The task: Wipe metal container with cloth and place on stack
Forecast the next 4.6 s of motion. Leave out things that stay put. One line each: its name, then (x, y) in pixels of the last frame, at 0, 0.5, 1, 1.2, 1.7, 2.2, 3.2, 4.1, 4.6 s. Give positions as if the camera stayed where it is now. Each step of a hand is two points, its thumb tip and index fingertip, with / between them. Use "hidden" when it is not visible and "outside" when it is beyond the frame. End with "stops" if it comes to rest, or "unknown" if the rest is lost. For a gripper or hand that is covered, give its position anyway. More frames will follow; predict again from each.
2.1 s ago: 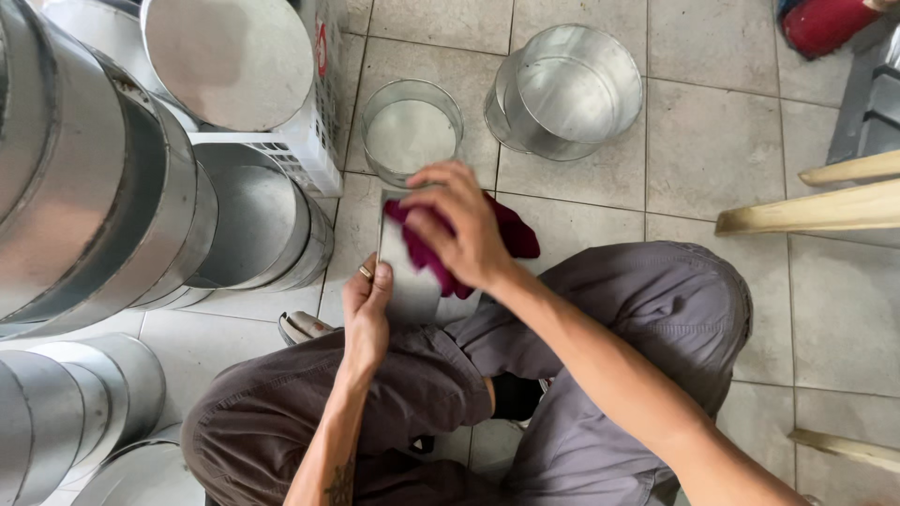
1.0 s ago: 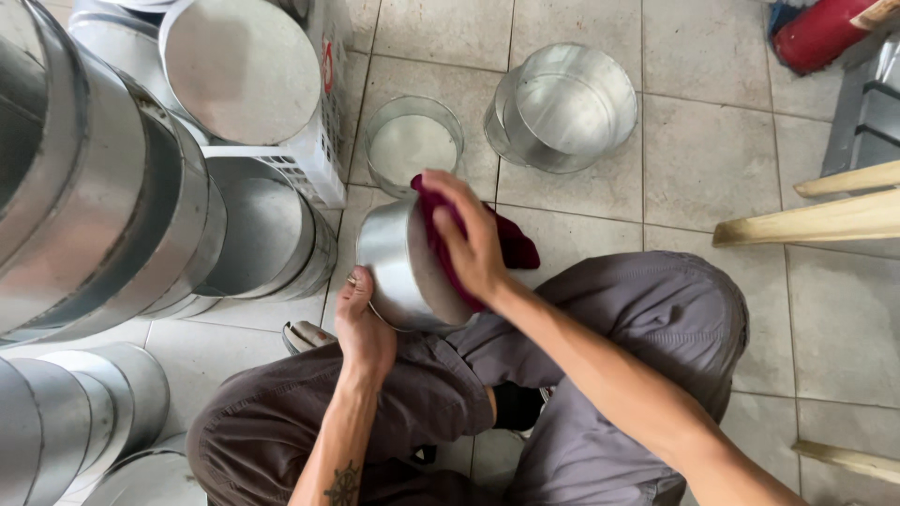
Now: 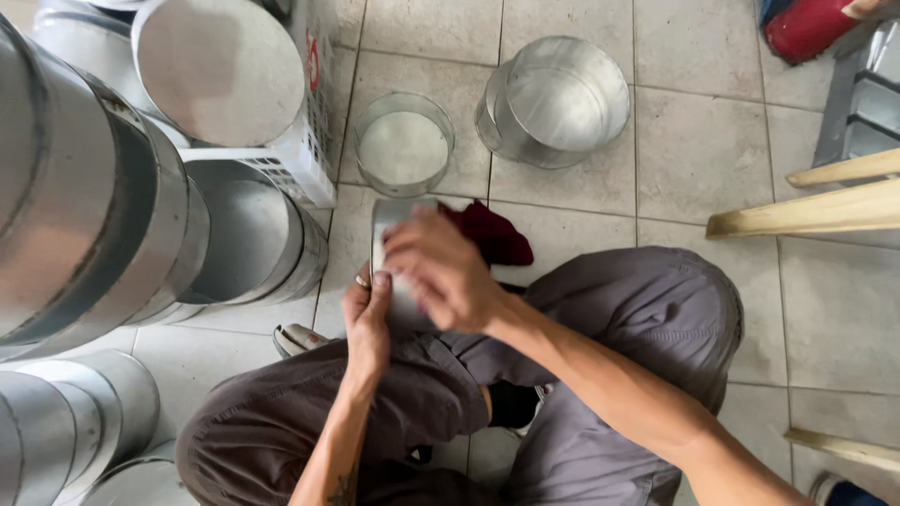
small round metal tin: (405, 267) (413, 274) (426, 284) (411, 298) (394, 298) (424, 290) (368, 250) (355, 237) (360, 234)
magenta cloth: (478, 239) (471, 248) (482, 245) (465, 259) (461, 242) (476, 251) (445, 234) (463, 229) (471, 239)
left hand: (383, 267)/(400, 283) (396, 263)/(411, 288) (379, 291)/(386, 297) (397, 270)/(405, 288) (380, 279)/(382, 302) (387, 311)/(378, 294) (313, 264)/(329, 268) (278, 273)/(298, 272) (300, 276)/(309, 261)
right hand: (405, 279)/(384, 272) (400, 282)/(378, 265) (438, 185)/(424, 204) (406, 226)/(393, 234) (378, 282)/(367, 278) (439, 190)/(423, 212) (399, 319)/(383, 291) (435, 257)/(423, 240) (449, 208)/(442, 195)

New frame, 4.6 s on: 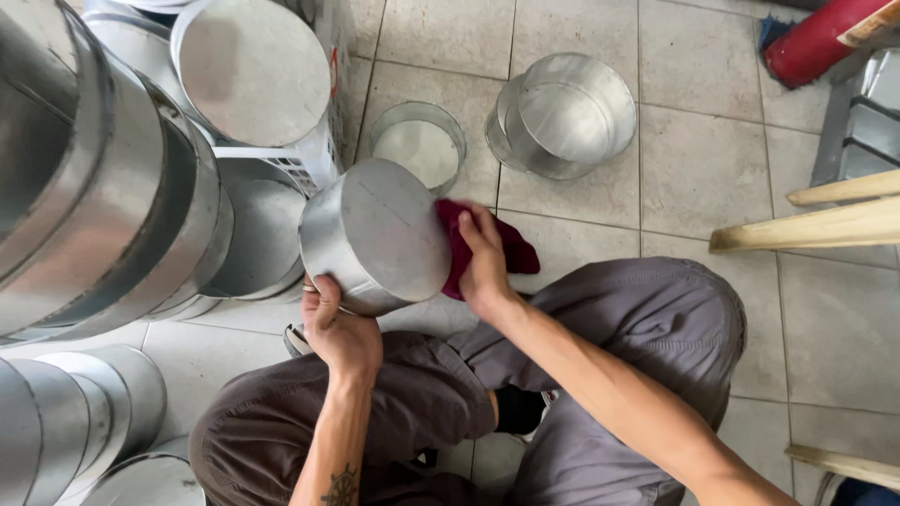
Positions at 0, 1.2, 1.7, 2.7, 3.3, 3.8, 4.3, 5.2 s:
small round metal tin: (374, 236) (440, 318) (421, 278) (423, 281) (418, 278) (412, 270) (385, 268) (394, 274)
magenta cloth: (481, 245) (451, 254) (479, 258) (442, 272) (483, 267) (484, 256) (470, 252) (472, 252)
left hand: (315, 275)/(324, 261) (425, 321)/(410, 332) (377, 247)/(371, 233) (381, 279)/(376, 228) (387, 277)/(379, 230) (398, 303)/(393, 250) (374, 281)/(361, 238) (360, 292)/(350, 232)
right hand: (461, 214)/(454, 201) (449, 237)/(432, 244) (424, 326)/(407, 307) (431, 282)/(421, 255) (376, 318)/(365, 311) (414, 301)/(406, 312) (420, 286)/(409, 291) (438, 304)/(426, 308)

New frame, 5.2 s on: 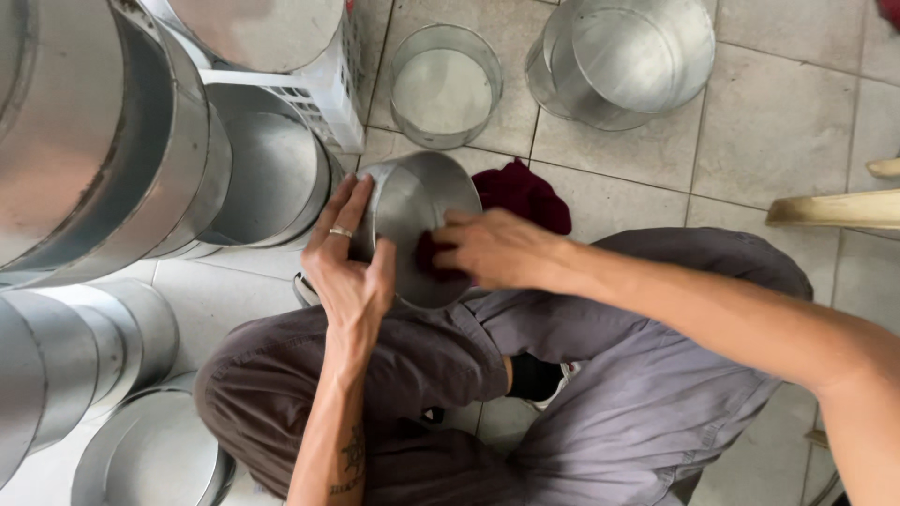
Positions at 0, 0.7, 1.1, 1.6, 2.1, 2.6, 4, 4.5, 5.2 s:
small round metal tin: (418, 229) (438, 245) (447, 243) (458, 252) (467, 246) (476, 235) (430, 239) (427, 234) (448, 223)
magenta cloth: (503, 208) (516, 205) (520, 203) (523, 211) (488, 232) (491, 211) (515, 218) (517, 209) (536, 211)
left hand: (379, 246)/(370, 178) (394, 240)/(394, 184) (404, 232)/(399, 186) (414, 218)/(412, 190) (405, 206)/(417, 181) (425, 215)/(422, 180) (420, 228)/(405, 192) (419, 233)/(405, 193) (408, 246)/(393, 194)
right hand: (462, 262)/(449, 265) (462, 214)/(454, 224) (461, 221)/(453, 219) (421, 261)/(413, 265) (423, 236)/(407, 211) (441, 191)/(434, 182) (448, 287)/(444, 288) (457, 266)/(448, 259) (430, 296)/(422, 295)

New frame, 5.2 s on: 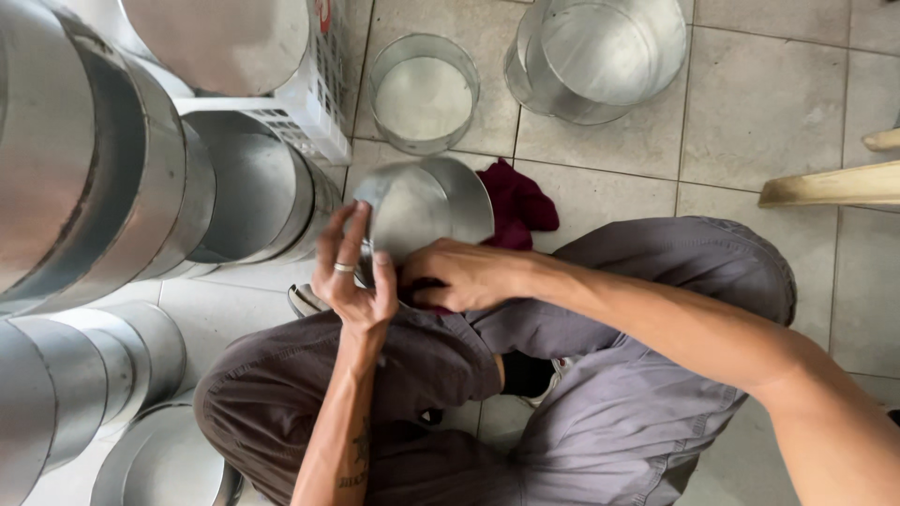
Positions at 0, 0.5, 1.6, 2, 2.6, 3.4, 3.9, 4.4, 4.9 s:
small round metal tin: (422, 229) (416, 228) (444, 226) (447, 220) (458, 225) (440, 236) (427, 238) (410, 233) (415, 228)
magenta cloth: (512, 211) (481, 237) (508, 220) (496, 230) (445, 259) (493, 234) (507, 158) (467, 215) (478, 204)
left hand: (384, 253)/(367, 204) (377, 240)/(358, 201) (372, 245)/(360, 198) (375, 236)/(366, 197) (367, 240)/(373, 190) (370, 212)/(370, 190) (392, 229)/(400, 241) (379, 223)/(400, 231) (405, 248)/(419, 214)
right hand: (413, 300)/(406, 300) (440, 223)/(432, 218) (401, 261)/(389, 260) (393, 224)/(383, 210) (382, 215)/(381, 203) (496, 260)/(478, 261) (514, 104)/(506, 110) (427, 188)/(412, 186) (442, 165)/(424, 160)

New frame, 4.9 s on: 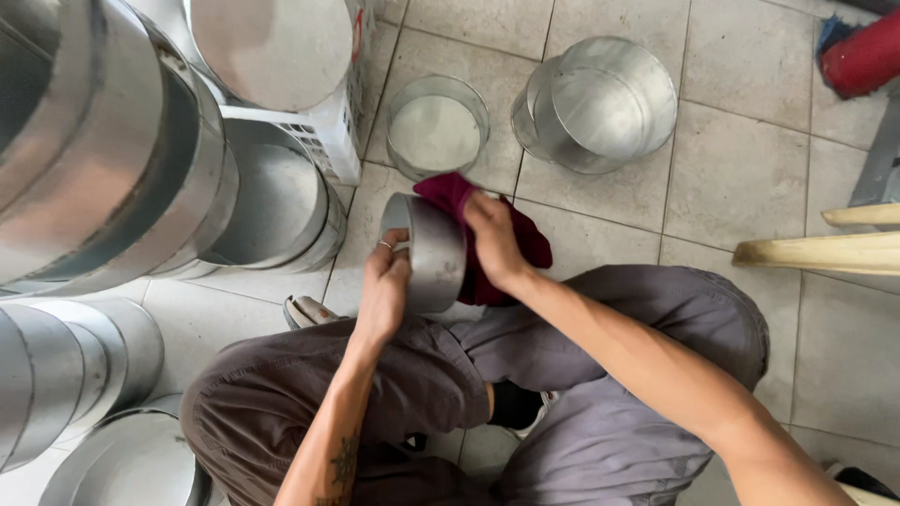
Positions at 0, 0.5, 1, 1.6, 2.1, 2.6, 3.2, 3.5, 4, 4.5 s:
small round metal tin: (426, 253) (426, 263) (422, 288) outside outside (75, 502) (82, 486) stops
magenta cloth: (482, 236) (470, 231) (477, 238) (428, 292) (449, 282) (451, 288) (499, 281) (560, 223) (759, 154) (760, 152)
left hand: (409, 271)/(425, 240) (403, 251)/(419, 258) (411, 312)/(403, 304) outside (165, 503)/outside (144, 474)/(122, 465) (500, 327)/(458, 241) (580, 151)/(568, 149) (583, 190)/(575, 184) (590, 144)/(604, 137)
right hand: (453, 197)/(436, 190) (442, 230)/(423, 232) (459, 181)/(445, 178) (411, 244)/(432, 269) (440, 238)/(459, 260) (444, 258)/(450, 273) (506, 268)/(482, 278) (555, 281)/(504, 216) (883, 88)/(842, 78) outside/(891, 93)

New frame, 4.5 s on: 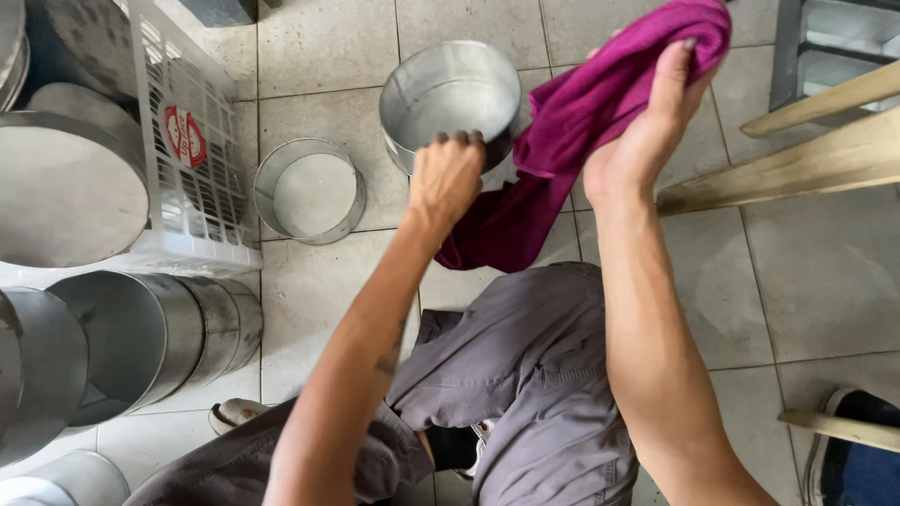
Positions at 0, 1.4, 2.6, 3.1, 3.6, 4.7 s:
magenta cloth: (584, 126) (353, 197) (317, 175) (309, 295) (303, 328) (350, 240)
wide round metal tin: (451, 107) (267, 333) (275, 334) (336, 333) (312, 318) (347, 312)
left hand: (454, 158)/(467, 144) (213, 340)/(211, 358) (219, 339)/(203, 374) (276, 326)/(290, 330) (293, 337)/(311, 348) (301, 356)/(324, 357)
right hand: (681, 49)/(686, 24) (327, 185)/(304, 112) (309, 174)/(283, 92) (341, 292)/(306, 286) (293, 330)/(323, 304) (332, 221)/(329, 206)

